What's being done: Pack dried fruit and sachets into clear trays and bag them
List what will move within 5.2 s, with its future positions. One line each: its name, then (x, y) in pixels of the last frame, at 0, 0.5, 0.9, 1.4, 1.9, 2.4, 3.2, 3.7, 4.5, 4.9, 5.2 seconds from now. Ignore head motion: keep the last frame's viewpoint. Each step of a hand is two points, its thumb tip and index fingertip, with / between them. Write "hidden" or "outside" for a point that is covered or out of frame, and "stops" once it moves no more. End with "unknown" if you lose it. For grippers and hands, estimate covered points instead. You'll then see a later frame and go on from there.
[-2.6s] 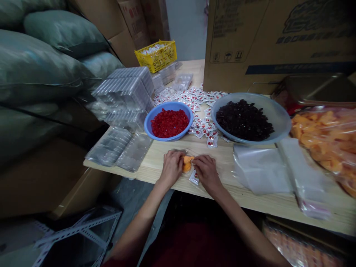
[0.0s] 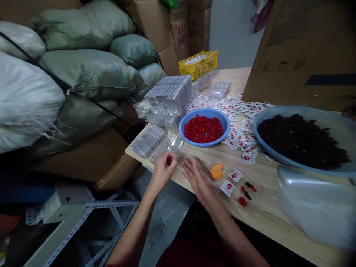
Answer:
clear compartment tray: (231, 182) (231, 182) (231, 182) (231, 182) (231, 182) (231, 182) (232, 174) (230, 177) (243, 192) (227, 181) (230, 181)
orange dried fruit slice: (217, 171) (217, 171) (217, 171) (217, 171) (217, 171) (217, 171) (216, 168) (214, 169) (222, 188) (210, 181) (214, 182)
clear plastic tray lid: (173, 149) (176, 157) (171, 155) (165, 145) (157, 146) (185, 171) (235, 172) (233, 176) (253, 191) (234, 180) (236, 181)
clear plastic bag: (317, 208) (317, 208) (317, 208) (317, 208) (317, 208) (317, 208) (317, 208) (317, 208) (317, 208) (313, 197) (306, 196)
left hand: (176, 159)/(177, 162) (181, 161)/(181, 164) (175, 160)/(177, 163) (172, 151)/(173, 153) (160, 141)/(161, 142) (168, 164)/(171, 155) (210, 166)/(209, 160) (213, 172)/(211, 162) (235, 195)/(231, 185) (219, 187)/(217, 177) (223, 188)/(222, 177)
right hand: (196, 164)/(189, 158) (185, 153)/(174, 152) (180, 153)/(172, 151) (177, 148)/(172, 147) (170, 161)/(173, 150) (212, 186)/(221, 169) (259, 176)/(258, 163) (253, 183)/(253, 170) (294, 205)/(295, 193) (309, 211)/(301, 210) (301, 208)/(313, 217)

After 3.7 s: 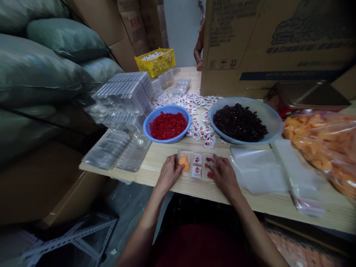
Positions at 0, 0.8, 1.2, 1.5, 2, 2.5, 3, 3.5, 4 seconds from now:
clear compartment tray: (196, 166) (206, 176) (194, 171) (196, 170) (224, 173) (228, 184) (234, 183) (238, 183) (244, 183)
orange dried fruit slice: (184, 162) (192, 178) (181, 175) (184, 175) (210, 177) (214, 188) (223, 191) (224, 187) (226, 185)
clear plastic tray lid: (196, 165) (208, 175) (195, 169) (197, 169) (227, 172) (231, 183) (237, 181) (241, 182) (247, 182)
clear plastic bag: (258, 170) (258, 170) (254, 165) (250, 165) (253, 167) (251, 168) (249, 168) (249, 169) (254, 169)
left hand: (182, 165)/(180, 157) (200, 181)/(198, 173) (188, 178)/(186, 169) (191, 178)/(190, 168) (221, 178)/(215, 168) (227, 190)/(219, 178) (235, 191)/(225, 179) (238, 191)/(230, 179) (241, 193)/(234, 179)
right hand: (214, 166)/(213, 155) (240, 175)/(241, 165) (252, 176)/(248, 177) (247, 176)/(254, 180) (263, 177)/(265, 181) (264, 180)/(264, 184) (256, 177)/(257, 179) (265, 163)/(265, 169) (268, 161)/(270, 166)

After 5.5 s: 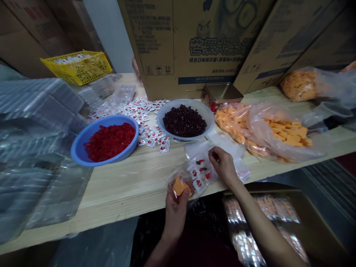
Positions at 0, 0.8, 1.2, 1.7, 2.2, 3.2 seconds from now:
clear compartment tray: (192, 179) (182, 186) (190, 190) (193, 179) (202, 166) (213, 154)
orange dried fruit slice: (181, 187) (174, 198) (178, 197) (183, 188) (197, 171) (204, 158)
clear plastic tray lid: (192, 177) (182, 185) (190, 188) (193, 178) (202, 165) (213, 153)
clear plastic bag: (201, 161) (197, 165) (199, 166) (202, 164) (204, 162) (211, 155)
left hand: (186, 188)/(178, 177) (183, 198)/(173, 188) (185, 198)/(177, 186) (187, 185)/(181, 176) (191, 172)/(196, 168) (207, 170)/(207, 170)
right hand: (212, 156)/(210, 156) (204, 161)/(207, 164) (202, 160)/(204, 164) (210, 173)/(210, 175) (213, 173)/(213, 177) (211, 168)/(212, 175)

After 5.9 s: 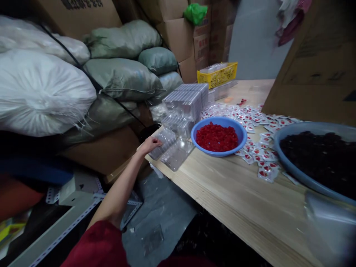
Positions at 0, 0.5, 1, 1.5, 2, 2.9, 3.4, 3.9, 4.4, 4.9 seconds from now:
clear compartment tray: (160, 145) (161, 143) (202, 164) (251, 195) (246, 198) stops
red dried fruit piece: hidden hidden hidden hidden hidden (281, 210) (283, 199) stops
dark dried fruit piece: hidden hidden hidden hidden hidden hidden (298, 200) (281, 200) stops
red dried fruit piece: hidden hidden hidden hidden hidden hidden hidden hidden (255, 181) (268, 207)
left hand: (162, 144)/(160, 147) (158, 142)/(158, 143) (195, 159)/(194, 163) (244, 169)/(244, 171) (229, 146)/(230, 147) (280, 210)/(279, 210) (221, 142)/(219, 138) (219, 144)/(217, 144) (254, 178)/(254, 178) (262, 191)/(269, 192)

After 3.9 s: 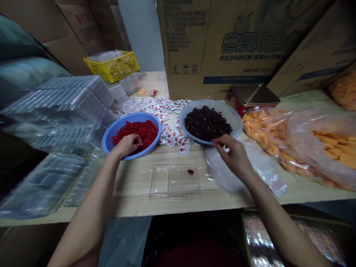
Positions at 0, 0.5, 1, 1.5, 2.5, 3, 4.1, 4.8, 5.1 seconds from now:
red dried fruit piece: hidden (175, 165) (190, 176) stops
red dried fruit piece: hidden hidden hidden hidden (189, 179) (189, 179) (190, 189) (191, 186) (191, 186)
white and red sachet: hidden hidden hidden hidden hidden hidden hidden (175, 161) (178, 172)
left hand: (141, 145)/(140, 146) (171, 164)/(172, 164) (178, 172)/(183, 169) (148, 145)/(146, 146) (157, 152)/(158, 147) (140, 149)/(141, 146) (183, 169)/(185, 168) (175, 161)/(180, 157) (182, 163)/(182, 160)
right hand: (215, 144)/(211, 143) (209, 131)/(207, 130) (196, 178)/(196, 181) (200, 178)/(196, 179) (221, 160)/(217, 157) (222, 159)/(218, 155) (198, 188)/(193, 185) (198, 184)/(193, 181) (197, 168)/(193, 166)

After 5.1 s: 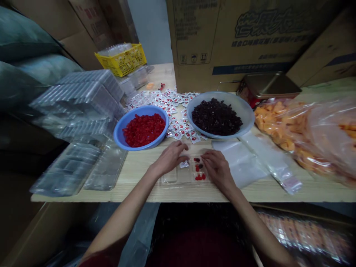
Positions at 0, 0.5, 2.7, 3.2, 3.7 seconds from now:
left hand: (188, 155)/(189, 152) (194, 138)/(193, 137) unknown
right hand: (204, 160)/(200, 158) (192, 172)/(185, 168) unknown

